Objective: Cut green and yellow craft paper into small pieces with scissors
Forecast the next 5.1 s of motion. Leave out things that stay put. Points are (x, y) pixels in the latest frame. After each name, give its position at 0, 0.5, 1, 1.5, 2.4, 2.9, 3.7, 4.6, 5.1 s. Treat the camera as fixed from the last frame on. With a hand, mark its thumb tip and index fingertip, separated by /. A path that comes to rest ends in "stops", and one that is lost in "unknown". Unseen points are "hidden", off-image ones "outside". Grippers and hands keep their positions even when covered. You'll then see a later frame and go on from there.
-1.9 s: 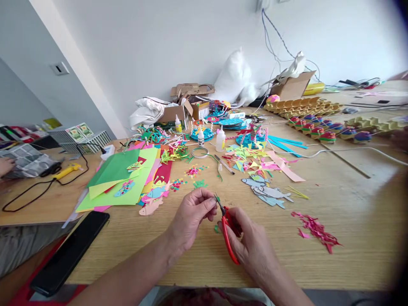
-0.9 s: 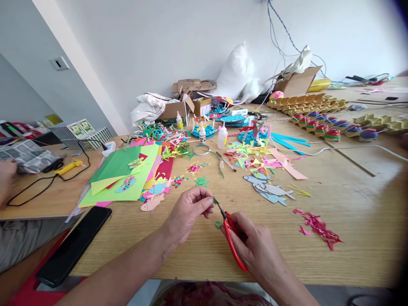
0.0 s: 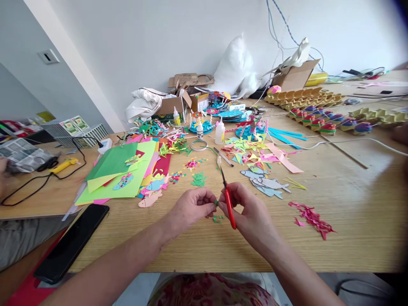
red-handled scissors: (228, 198) (229, 214) (225, 218) (227, 223) (234, 220) (228, 200) (230, 197) (230, 224) (230, 226)
small green paper piece: (216, 203) (210, 191) (213, 195) (213, 197) (209, 200) (216, 206) (218, 203) (214, 198) (212, 198)
left hand: (219, 209)/(218, 208) (214, 194)/(211, 197) (217, 197)/(215, 200) (215, 199)/(213, 202) (212, 199)/(209, 201) (215, 207)/(214, 210) (217, 208)/(218, 209) (217, 199)/(215, 203) (215, 201)/(212, 203)
right hand: (222, 203)/(222, 198) (222, 212)/(226, 218) (219, 215)/(222, 222) (221, 217)/(227, 228) (222, 220)/(229, 226) (218, 207)/(221, 204) (222, 203)/(224, 198) (223, 219)/(228, 230) (224, 220)/(229, 232)

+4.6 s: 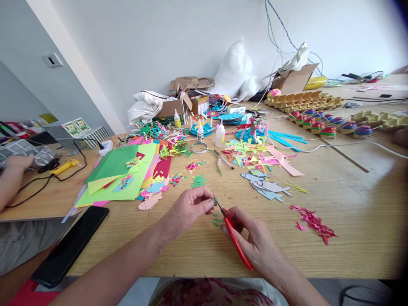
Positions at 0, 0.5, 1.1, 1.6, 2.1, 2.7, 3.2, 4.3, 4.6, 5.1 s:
red-handled scissors: (230, 228) (231, 229) (231, 232) (239, 228) (240, 224) (241, 221) (241, 222) (237, 203) (237, 204) (237, 228)
small green paper piece: (214, 201) (213, 201) (212, 203) (187, 186) hidden hidden hidden hidden hidden hidden
small green paper piece: hidden hidden hidden hidden hidden hidden hidden (222, 208) (224, 206) (223, 197)
left hand: (218, 202)/(215, 206) (216, 204)/(212, 206) (213, 204)/(210, 206) (186, 188)/(187, 191) (170, 179)/(172, 184) (191, 181)/(195, 182) (196, 182)/(199, 184) (220, 212)/(220, 213) (224, 211)/(221, 215) (226, 200)/(223, 205)
right hand: (223, 222)/(229, 234) (224, 224)/(230, 235) (224, 226)/(232, 240) (234, 223)/(239, 233) (235, 220)/(239, 232) (238, 217)/(242, 223) (238, 220)/(240, 220) (222, 207)/(230, 203) (225, 206)/(232, 205) (230, 223)/(235, 232)

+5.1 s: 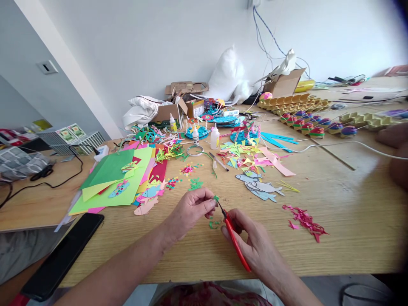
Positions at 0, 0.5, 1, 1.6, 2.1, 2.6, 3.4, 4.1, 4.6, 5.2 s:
red-handled scissors: (230, 229) (231, 230) (232, 232) (233, 234) (232, 233) (231, 234) (223, 209) (229, 203) (225, 228) (227, 232)
small green paper piece: (216, 199) (218, 202) (217, 205) (213, 205) (216, 205) (215, 206) (212, 215) (214, 209) (209, 201) (211, 205)
left hand: (219, 202)/(216, 207) (221, 206)/(218, 211) (218, 207)/(214, 209) (214, 204)/(213, 207) (218, 205)/(215, 209) (216, 204)/(213, 208) (209, 217)/(213, 219) (217, 211)/(215, 216) (213, 204)/(211, 209) (215, 207)/(212, 213)
right hand: (223, 225)/(229, 234) (223, 223)/(231, 236) (225, 226)/(234, 241) (225, 227)/(230, 239) (222, 226)/(231, 239) (223, 227)/(233, 242) (216, 213)/(217, 211) (216, 206)/(222, 203) (220, 224)/(226, 234) (221, 226)/(227, 238)

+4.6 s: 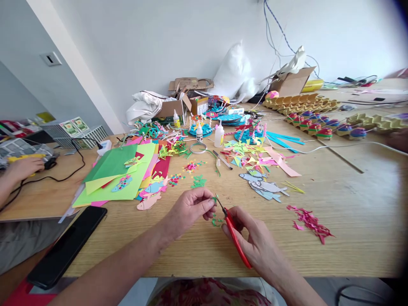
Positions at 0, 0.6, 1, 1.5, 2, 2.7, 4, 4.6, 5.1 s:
red-handled scissors: (230, 226) (232, 230) (233, 231) (233, 234) (232, 233) (233, 234) (237, 228) (234, 225) (234, 225)
left hand: (219, 202)/(216, 207) (221, 205)/(217, 211) (218, 204)/(215, 208) (216, 202)/(211, 206) (218, 205)/(214, 207) (219, 208)/(213, 208) (173, 177)/(174, 181) (204, 203)/(206, 192) (199, 190)/(204, 186)
right hand: (225, 222)/(230, 232) (225, 224)/(232, 236) (227, 226)/(234, 238) (226, 227)/(235, 239) (223, 225)/(230, 237) (224, 227)/(231, 242) (231, 224)/(236, 231) (231, 222)/(235, 226) (232, 224)/(234, 226)

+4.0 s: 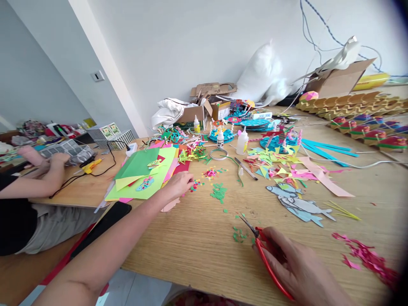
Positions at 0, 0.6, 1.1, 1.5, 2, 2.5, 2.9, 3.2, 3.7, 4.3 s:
red-handled scissors: (263, 249) (259, 245) (259, 245) (260, 244) (262, 243) (264, 242) (263, 241) (260, 242) (285, 246) (266, 214)
small green paper piece: hidden hidden hidden hidden hidden hidden hidden hidden (232, 204) (247, 217)
left hand: (192, 183)/(193, 186) (224, 214)/(226, 202) (218, 198)/(224, 195) (215, 192)/(218, 195) (217, 195)/(218, 198) (217, 193)/(220, 196) (225, 195)/(224, 199) (245, 213)/(248, 219) (236, 206)/(232, 213) (249, 225)/(240, 229)
right hand: (256, 243)/(261, 252) (256, 241)/(261, 246) (257, 242)/(260, 246) (258, 242)/(260, 245) (260, 240)/(261, 246) (261, 238)/(264, 246) (260, 236)/(264, 246) (261, 238)/(263, 244) (279, 241)/(285, 249) (248, 216)/(257, 211)

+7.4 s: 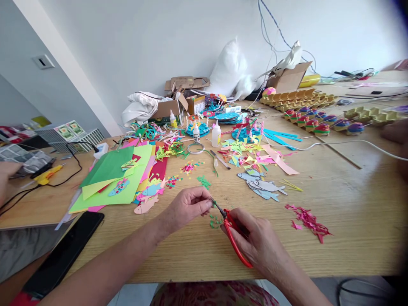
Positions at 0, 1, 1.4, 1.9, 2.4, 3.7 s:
red-handled scissors: (230, 229) (240, 230) (240, 230) (249, 209) (231, 206) (228, 224)
small green paper piece: (212, 202) (212, 208) (212, 212) (211, 201) (217, 207) (213, 195)
left hand: (215, 203)/(212, 208) (210, 210)/(212, 213) (211, 213)/(210, 216) (208, 201)/(208, 205) (215, 209)/(216, 213) (216, 199)/(214, 202)
right hand: (225, 223)/(232, 233) (229, 226)/(238, 239) (230, 228)/(240, 240) (231, 215)/(238, 209) (221, 208)/(224, 204) (222, 219)/(227, 227)

